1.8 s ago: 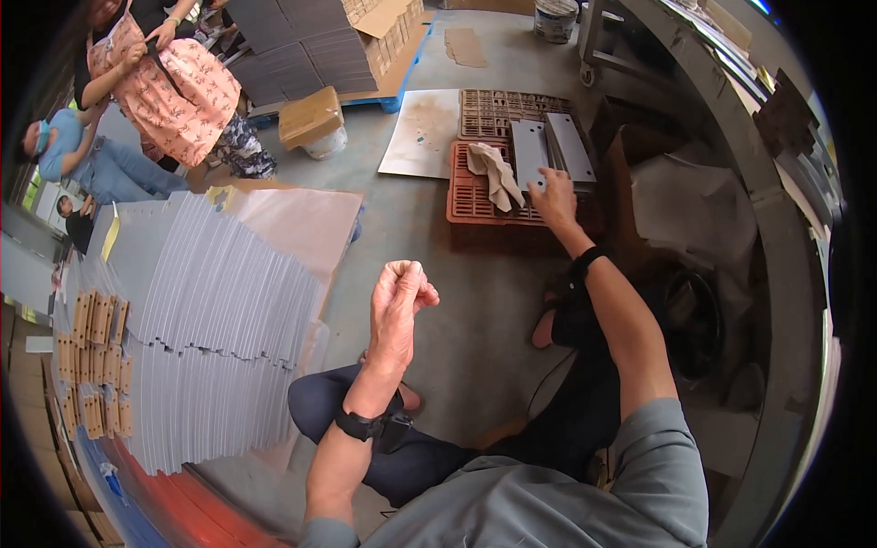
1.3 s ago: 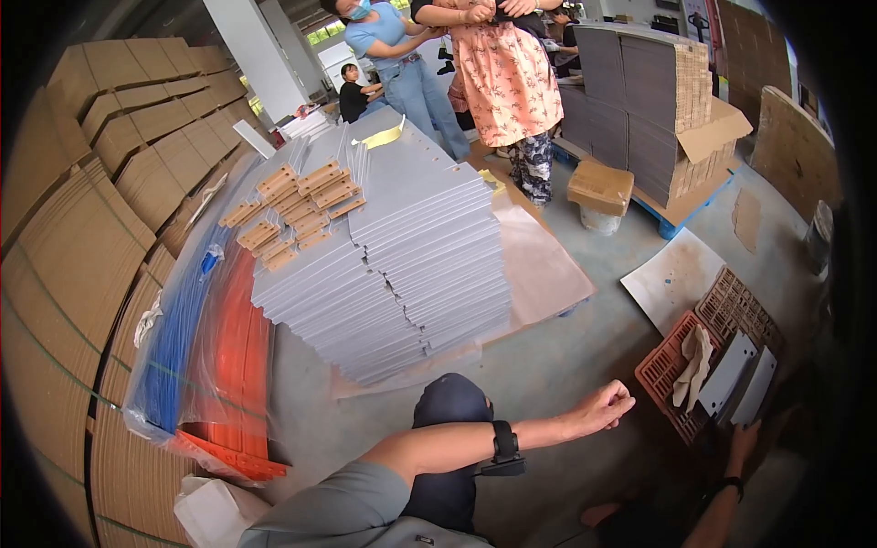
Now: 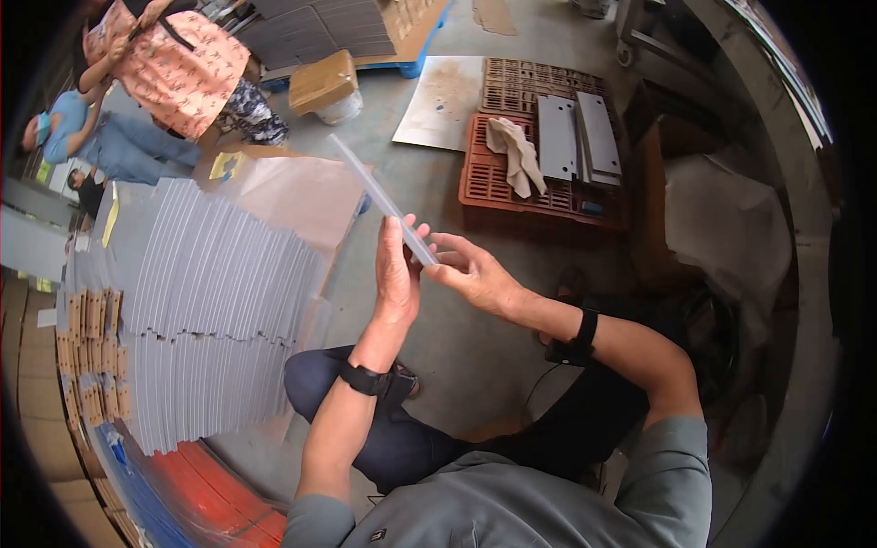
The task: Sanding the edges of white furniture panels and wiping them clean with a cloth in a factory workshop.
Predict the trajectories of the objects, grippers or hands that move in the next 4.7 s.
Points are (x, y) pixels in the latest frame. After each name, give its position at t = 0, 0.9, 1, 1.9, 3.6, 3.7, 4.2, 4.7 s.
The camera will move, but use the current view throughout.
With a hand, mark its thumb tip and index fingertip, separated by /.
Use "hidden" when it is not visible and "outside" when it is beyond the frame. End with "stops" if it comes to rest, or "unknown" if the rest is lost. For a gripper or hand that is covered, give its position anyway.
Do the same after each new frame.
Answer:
white furniture panel with two holes: (385, 201) (392, 204) (387, 208) (488, 288) (394, 238) (393, 238) (415, 233) (398, 221)
beige wiping cloth: (515, 153) (509, 150) (499, 146) (549, 122) (468, 419) (465, 415) (441, 267) (448, 378)
left hand: (383, 222)/(400, 214) (361, 230)/(416, 210) (356, 232)/(413, 212) (423, 307)/(488, 317) (348, 248)/(420, 226) (348, 248)/(419, 226) (376, 235)/(423, 208) (357, 226)/(429, 208)
right hand: (428, 273)/(431, 242) (520, 159)/(525, 157) (521, 142)/(523, 142) (565, 85)/(566, 89) (483, 417)/(461, 411) (485, 416)/(461, 410) (434, 221)/(427, 203) (442, 390)/(438, 380)

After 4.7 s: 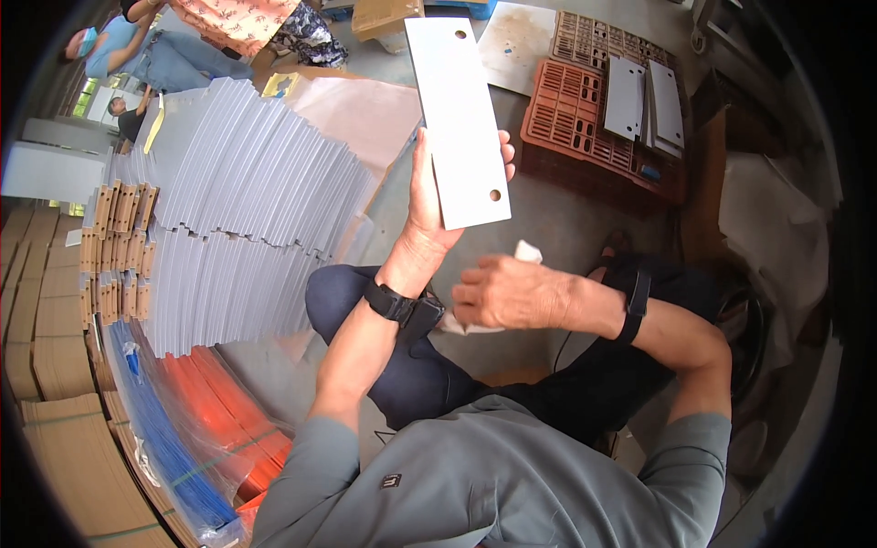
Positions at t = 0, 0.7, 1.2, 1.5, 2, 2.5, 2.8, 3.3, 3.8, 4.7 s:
white furniture panel with two holes: (460, 123) (490, 123) (542, 203) (539, 208) (515, 210) (516, 219) (511, 209) (440, 145) (436, 134) (421, 140)
beige wiping cloth: (486, 299) (473, 222) (572, 80) (586, 72) (498, 136) (516, 137) (543, 91) (482, 293) (505, 175) (553, 99)
left hand: (416, 127)/(492, 123) (432, 154)/(501, 159) (522, 224)/(525, 191) (527, 225)/(529, 203) (501, 205)/(506, 196) (485, 194)/(491, 192) (486, 187)/(501, 183) (412, 148)/(435, 142) (418, 148)/(436, 134) (400, 156)/(421, 142)
right hand: (476, 316)/(474, 303) (493, 230)/(482, 192) (579, 52)/(557, 50) (584, 46)/(565, 46) (497, 121)/(509, 96) (512, 132)/(514, 111) (558, 72)/(557, 61) (495, 302)/(483, 292) (511, 163)/(507, 136) (556, 108)/(563, 78)

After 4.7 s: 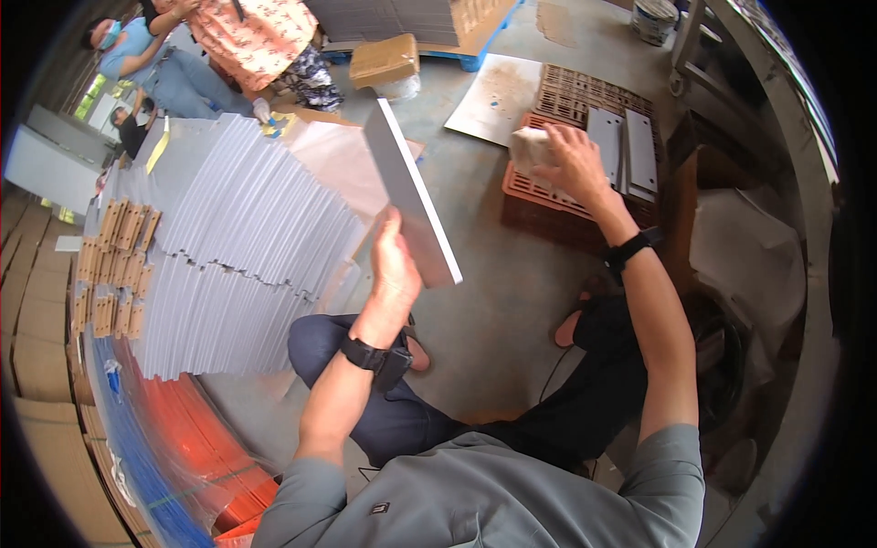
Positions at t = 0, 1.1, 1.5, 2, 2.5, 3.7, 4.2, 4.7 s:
white furniture panel with two holes: (412, 192) (198, 165) (94, 184) (107, 196) hidden hidden hidden hidden
white furniture panel with two holes: (641, 151) (641, 151) (641, 151) (641, 151) (641, 151) (590, 162) (457, 125) (453, 150)
beige wiping cloth: (534, 152) (543, 147) (543, 147) (543, 147) (543, 147) (543, 147) (543, 147) (559, 156)
left hand: (393, 206)/(412, 194) (282, 195)/(300, 167) (314, 207)/(325, 188) (316, 207)/(330, 193) (391, 209)/(399, 194) (509, 160)/(502, 165) (472, 150)/(474, 164) (442, 177)/(478, 200)
right hand: (536, 163)/(544, 134) (280, 245)/(286, 172) (121, 190)/(144, 140) (114, 201)/(128, 148) (563, 213)/(574, 203) (589, 174)/(599, 175) (481, 202)/(487, 188) (555, 160)/(564, 133)

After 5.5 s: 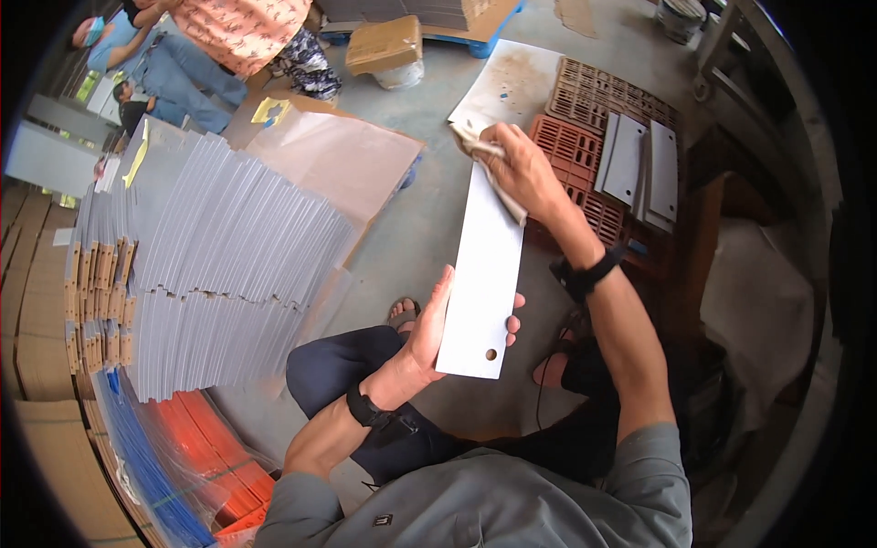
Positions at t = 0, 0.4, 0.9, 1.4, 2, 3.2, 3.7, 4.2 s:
white furniture panel with two holes: (485, 267) (494, 276) (445, 235) (419, 224) (497, 241) (472, 247) (491, 281) (453, 254)
beige wiping cloth: (486, 162) (578, 149) (470, 344) (544, 248) (478, 245) (594, 161) (531, 170) (569, 144)
left hand: (439, 264)/(501, 270) (444, 272)/(512, 284) (401, 227)/(474, 222) (400, 223)/(424, 217) (478, 263)/(467, 225) (452, 250)/(468, 218) (500, 285)/(540, 273) (453, 255)/(507, 244)
right hand: (482, 161)/(486, 151) (582, 138)/(588, 119) (473, 383)/(456, 377) (547, 244)/(546, 228) (489, 275)/(477, 255) (600, 144)/(597, 134) (524, 156)/(533, 121) (570, 126)/(576, 101)

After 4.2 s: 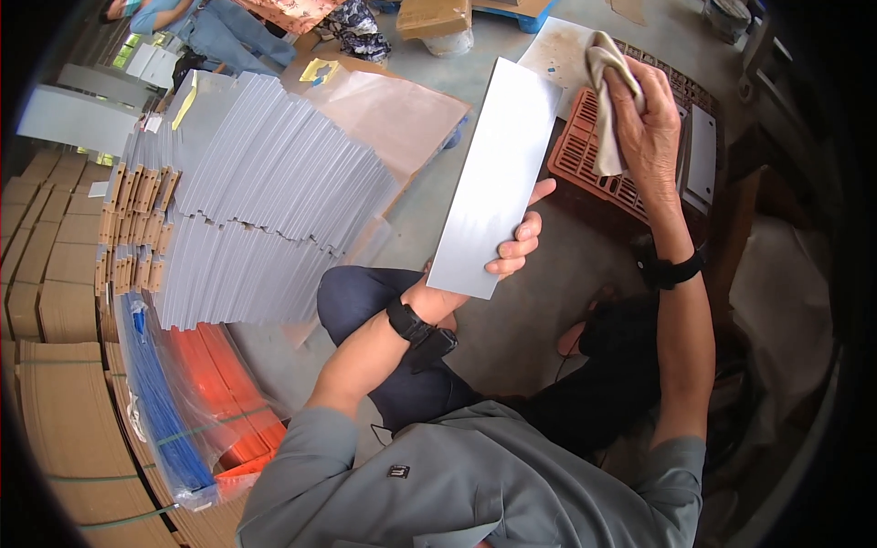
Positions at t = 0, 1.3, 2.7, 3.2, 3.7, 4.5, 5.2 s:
white furniture panel with two holes: (496, 175) (449, 132) hidden hidden hidden hidden hidden
white furniture panel with two holes: (702, 153) (702, 153) (702, 153) (691, 139) (707, 147) (476, 121) (552, 177)
beige wiping cloth: (610, 96) (536, 254) (415, 206) (686, 215) (693, 213) (564, 259) (557, 103)
left hand: (496, 190)/(549, 188) (425, 142)/(439, 142) (319, 159)/(329, 149) (464, 156)/(473, 149) (524, 162)/(528, 159) (518, 150)/(523, 151) (537, 178)/(575, 185)
right hand: (610, 78)/(616, 57) (527, 200)/(518, 207) (370, 161)/(393, 182) (675, 167)/(700, 177) (697, 180)/(717, 183) (537, 212)/(539, 172) (554, 131)/(557, 92)

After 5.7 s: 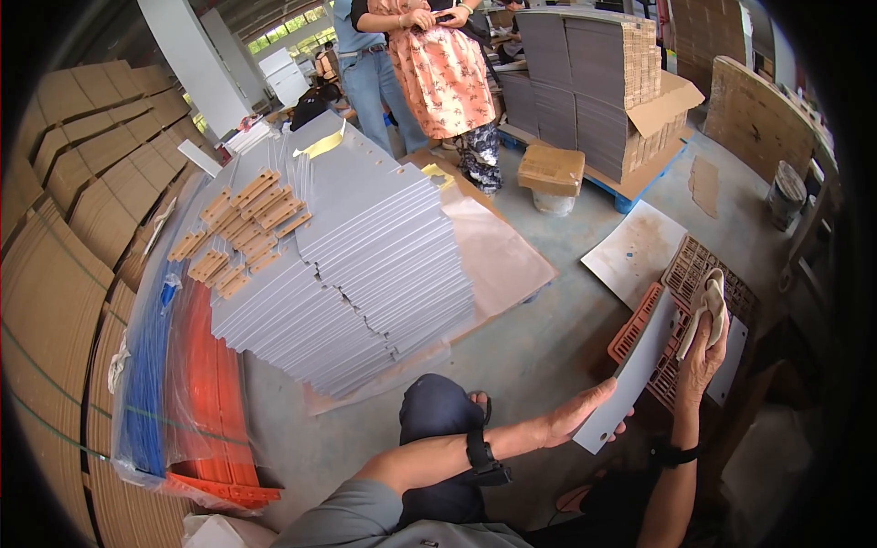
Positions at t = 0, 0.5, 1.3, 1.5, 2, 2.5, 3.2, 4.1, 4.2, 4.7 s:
white furniture panel with two holes: (633, 373) (620, 352) (617, 357) (617, 358) (604, 353) (614, 356) (617, 340) (655, 357) (647, 347) (639, 331)
beige wiping cloth: (706, 308) (645, 320) (639, 324) (638, 326) (604, 340) (624, 343) (619, 331) (589, 371) (554, 426) (608, 399)
left hand: (609, 377)/(631, 391) (602, 354)/(629, 371) (596, 352)/(625, 368) (595, 353)/(622, 369) (580, 348)/(607, 359) (599, 362)/(612, 377) (581, 343)/(605, 359) (576, 330)/(613, 345) (569, 316)/(609, 327) (559, 315)/(578, 309)
right hand: (703, 318)/(708, 300) (644, 339)/(652, 315) (639, 337)/(645, 320) (637, 338)/(643, 322) (601, 361)/(608, 341) (612, 348)/(630, 327) (606, 353)/(619, 332) (591, 399)/(594, 377) (552, 455)/(542, 435) (605, 415)/(607, 392)

